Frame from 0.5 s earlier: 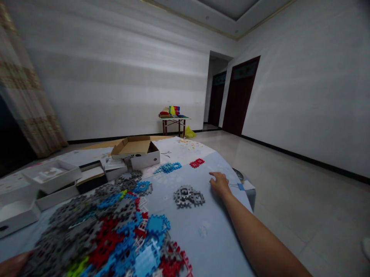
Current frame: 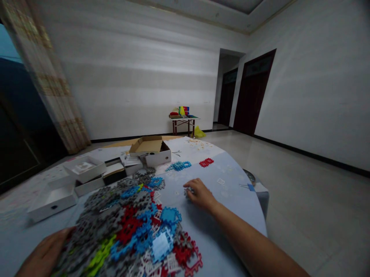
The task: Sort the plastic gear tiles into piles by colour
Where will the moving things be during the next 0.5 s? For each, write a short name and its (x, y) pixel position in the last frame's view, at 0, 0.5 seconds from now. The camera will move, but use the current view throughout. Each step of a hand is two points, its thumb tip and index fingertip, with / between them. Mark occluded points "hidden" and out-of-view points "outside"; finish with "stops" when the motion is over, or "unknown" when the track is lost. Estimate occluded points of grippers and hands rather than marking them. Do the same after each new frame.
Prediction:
right hand: (188, 192)/(184, 187) outside/(154, 211)

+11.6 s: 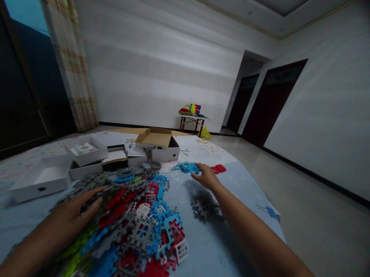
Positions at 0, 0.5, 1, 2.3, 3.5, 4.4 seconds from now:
white window tile: (182, 250) (182, 250) (182, 250) (182, 250) (182, 250) (193, 255)
right hand: (192, 175)/(194, 165) (196, 163)/(199, 159) (192, 179)/(191, 174) (222, 181)/(219, 179) (224, 184)/(220, 181) (227, 182)/(223, 180)

